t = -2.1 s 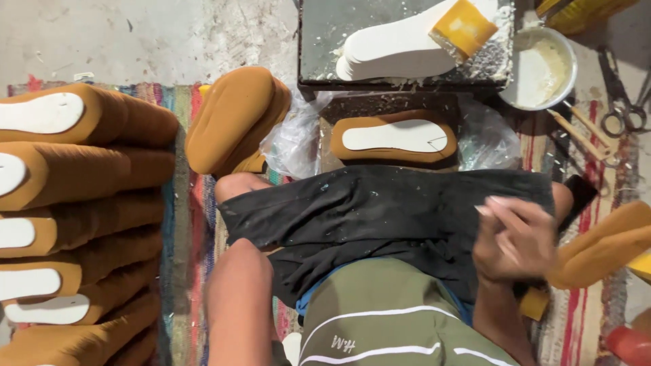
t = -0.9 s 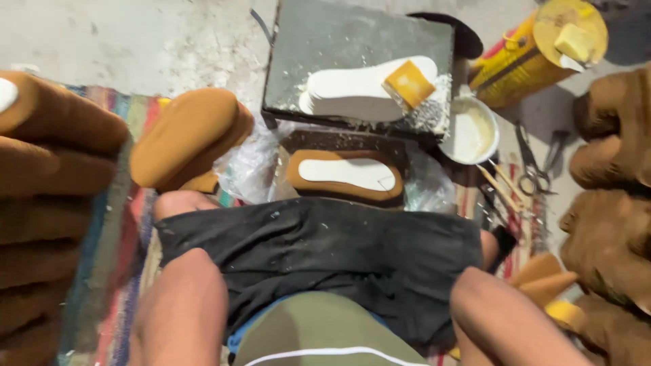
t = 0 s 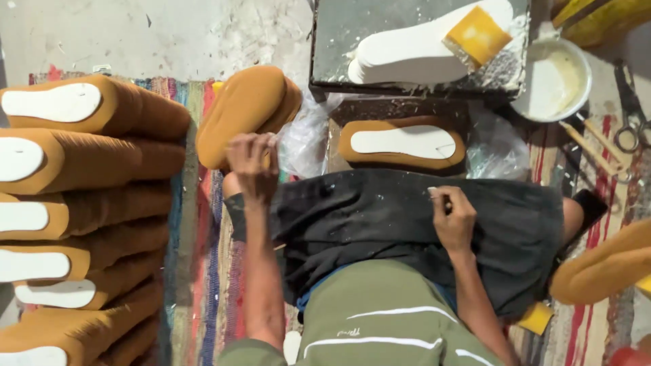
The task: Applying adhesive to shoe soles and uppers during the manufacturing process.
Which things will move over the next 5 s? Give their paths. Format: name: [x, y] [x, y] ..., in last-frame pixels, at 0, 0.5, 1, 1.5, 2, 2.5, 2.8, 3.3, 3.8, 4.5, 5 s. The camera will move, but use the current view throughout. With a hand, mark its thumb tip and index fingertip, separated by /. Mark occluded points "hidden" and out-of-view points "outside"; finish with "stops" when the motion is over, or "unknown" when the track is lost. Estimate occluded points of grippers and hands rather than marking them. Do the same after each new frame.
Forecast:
small yellow sponge block: [535, 317] [535, 317] [535, 317] [535, 317] [535, 317] [535, 317] [535, 317] [535, 317] [546, 323] [356, 176] [340, 204]
tan fabric shoe upper: [240, 114] [240, 114] [240, 114] [244, 110] [300, 119] [404, 172] [423, 139] [408, 147] [408, 138] stops
left hand: [276, 148]/[269, 141] [350, 196]/[349, 188] [290, 122]/[279, 118] [236, 106]/[230, 109] [285, 144]/[294, 137] [345, 184]/[350, 162] [354, 136]/[356, 122] [351, 146]/[345, 137] [314, 159]/[310, 152] [316, 208]/[325, 193] [329, 223]/[326, 213]
right hand: [432, 193]/[437, 192] [412, 199]/[421, 185] [453, 185]/[456, 182] [435, 199]/[439, 198] [389, 201]/[398, 184] [463, 165]/[469, 163] [468, 143]/[474, 132] [452, 142]/[468, 137] [549, 318]/[557, 325] [345, 193]/[345, 155] [347, 211]/[335, 199]

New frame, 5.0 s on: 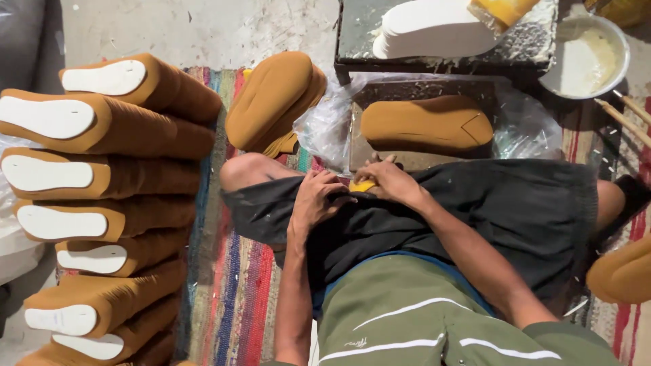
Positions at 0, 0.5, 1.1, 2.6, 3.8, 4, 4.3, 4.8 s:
yellow glue sponge: [503, 10] [503, 10] [503, 10] [503, 10] [624, 70] [572, 64] [606, 42] [609, 40]
tan fabric shoe upper: [267, 100] [267, 100] [267, 100] [276, 80] [301, 64] stops
left hand: [350, 203]/[347, 193] [349, 194]/[349, 188] [347, 172]/[345, 166] [265, 87]/[258, 82] [413, 34]/[402, 17] [417, 34]/[407, 16] [407, 35]/[407, 24] [426, 44]/[421, 26]
right hand: [368, 195]/[355, 182] [374, 194]/[368, 185] [393, 183]/[395, 176] [425, 169]/[428, 163] [609, 82]/outside [578, 67]/[588, 50] [606, 53]/[623, 39] [600, 47]/[630, 28]

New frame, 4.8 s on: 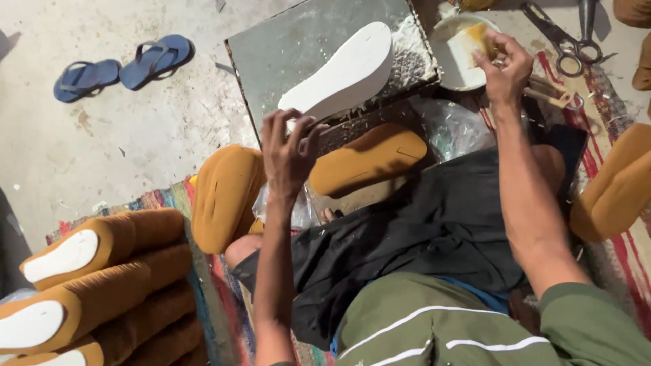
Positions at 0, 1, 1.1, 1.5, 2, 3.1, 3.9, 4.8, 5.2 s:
yellow glue sponge: [478, 43] [333, 83] [380, 37] [356, 83] [394, 129] [392, 33] [370, 60] stops
white foam insole: [339, 70] [339, 70] [339, 70] [339, 70] [339, 70] [309, 97] [381, 165] [366, 158] [366, 158]
left hand: [323, 130]/[310, 121] [294, 140]/[305, 124] [300, 144]/[303, 138] [374, 43]/[402, 14] [307, 118]/[293, 95] [247, 146]/[241, 137] [323, 197]/[301, 177] [325, 175]/[312, 165] [325, 176]/[313, 167]
right hand: [472, 56]/[485, 35] [344, 100]/[325, 87] [384, 65]/[378, 55] [352, 92]/[356, 78] [390, 147]/[392, 125] [377, 62]/[391, 39] [426, 159]/[435, 147] [407, 156]/[402, 156] [400, 174]/[374, 154]

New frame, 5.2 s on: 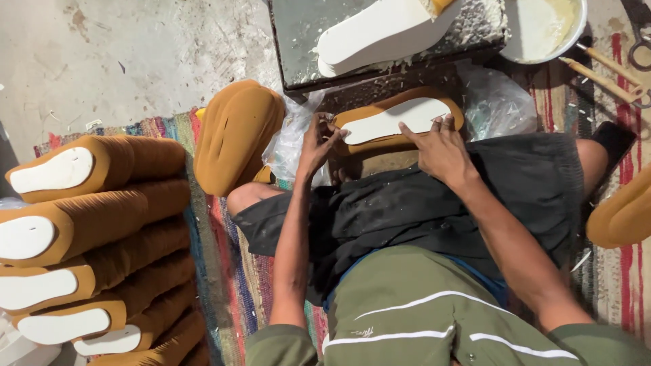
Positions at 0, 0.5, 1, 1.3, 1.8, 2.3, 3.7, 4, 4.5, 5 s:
tan fabric shoe upper: [232, 138] [232, 138] [232, 138] [232, 138] [232, 138] [232, 138] [232, 138] [220, 149] [416, 183] [433, 108]
left hand: [344, 131]/[332, 119] [346, 135]/[350, 110] [319, 167]/[307, 149] [326, 170]/[319, 146] [313, 165]/[311, 145] [315, 159]/[318, 149] [321, 153]/[312, 146] [219, 120]/[205, 115] [367, 197]/[394, 191] [347, 120]/[349, 111]
right hand: [427, 144]/[403, 117] [425, 146]/[409, 123] [375, 177]/[370, 163] [386, 189]/[379, 181] [433, 159]/[436, 154] [387, 187]/[385, 171] [435, 158]/[441, 151] [446, 157]/[452, 158] [403, 188]/[397, 145] [464, 106]/[467, 97]

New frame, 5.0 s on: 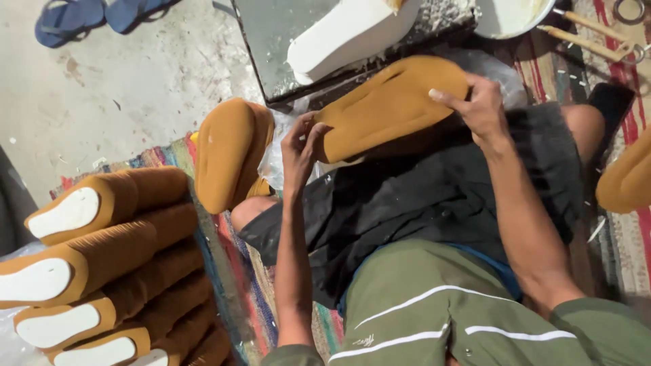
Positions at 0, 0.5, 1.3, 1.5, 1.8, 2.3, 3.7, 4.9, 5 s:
yellow glue sponge: [395, 4] [395, 4] [395, 4] [450, 20] [520, 40] [541, 65] outside [343, 48] [359, 44]
tan fabric shoe upper: [390, 108] [376, 122] [383, 128] stops
left hand: [324, 128]/[325, 118] [321, 133]/[319, 128] [304, 115]/[291, 100] [316, 81]/[302, 60] [357, 76]/[320, 4] [368, 67]/outside [305, 89]/[318, 72] [308, 86]/[312, 65] [306, 86]/[308, 69]
right hand: [437, 93]/[440, 83] [423, 107]/[436, 96] [426, 60]/[450, 47] unknown

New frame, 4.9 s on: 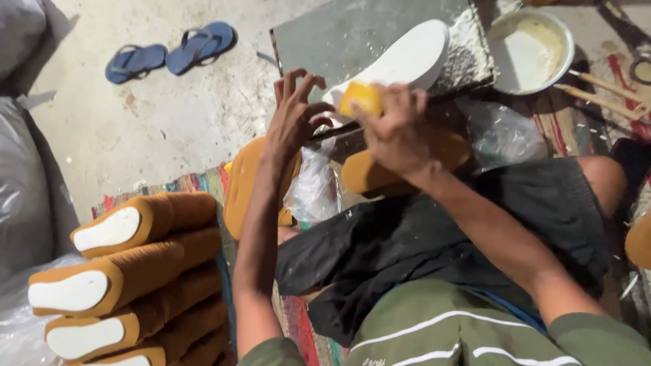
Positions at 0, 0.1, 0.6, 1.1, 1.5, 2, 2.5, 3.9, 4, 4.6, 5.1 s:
yellow glue sponge: [361, 100] [375, 97] [410, 47] [411, 60] stops
white foam insole: [392, 67] [392, 67] [325, 122] [372, 197] [396, 158] [398, 153] [392, 152] [397, 152] stops
left hand: [328, 129]/[333, 111] [327, 128]/[330, 115] [264, 159]/[260, 148] [318, 210]/[317, 205] [338, 176]/[315, 159] [344, 172]/[325, 158] [347, 165]/[332, 153] [341, 193]/[329, 178] [320, 202]/[315, 196] [226, 175]/[219, 174] [244, 173]/[238, 176]
right hand: [373, 116]/[359, 100] [389, 114]/[378, 105] [409, 78]/[407, 51] [426, 187]/[428, 167] [452, 141]/[461, 125] [445, 139]/[464, 124] [438, 153]/[434, 152] [452, 145]/[457, 137] [442, 148]/[445, 139] [500, 132]/[497, 135] [537, 138]/[543, 135]

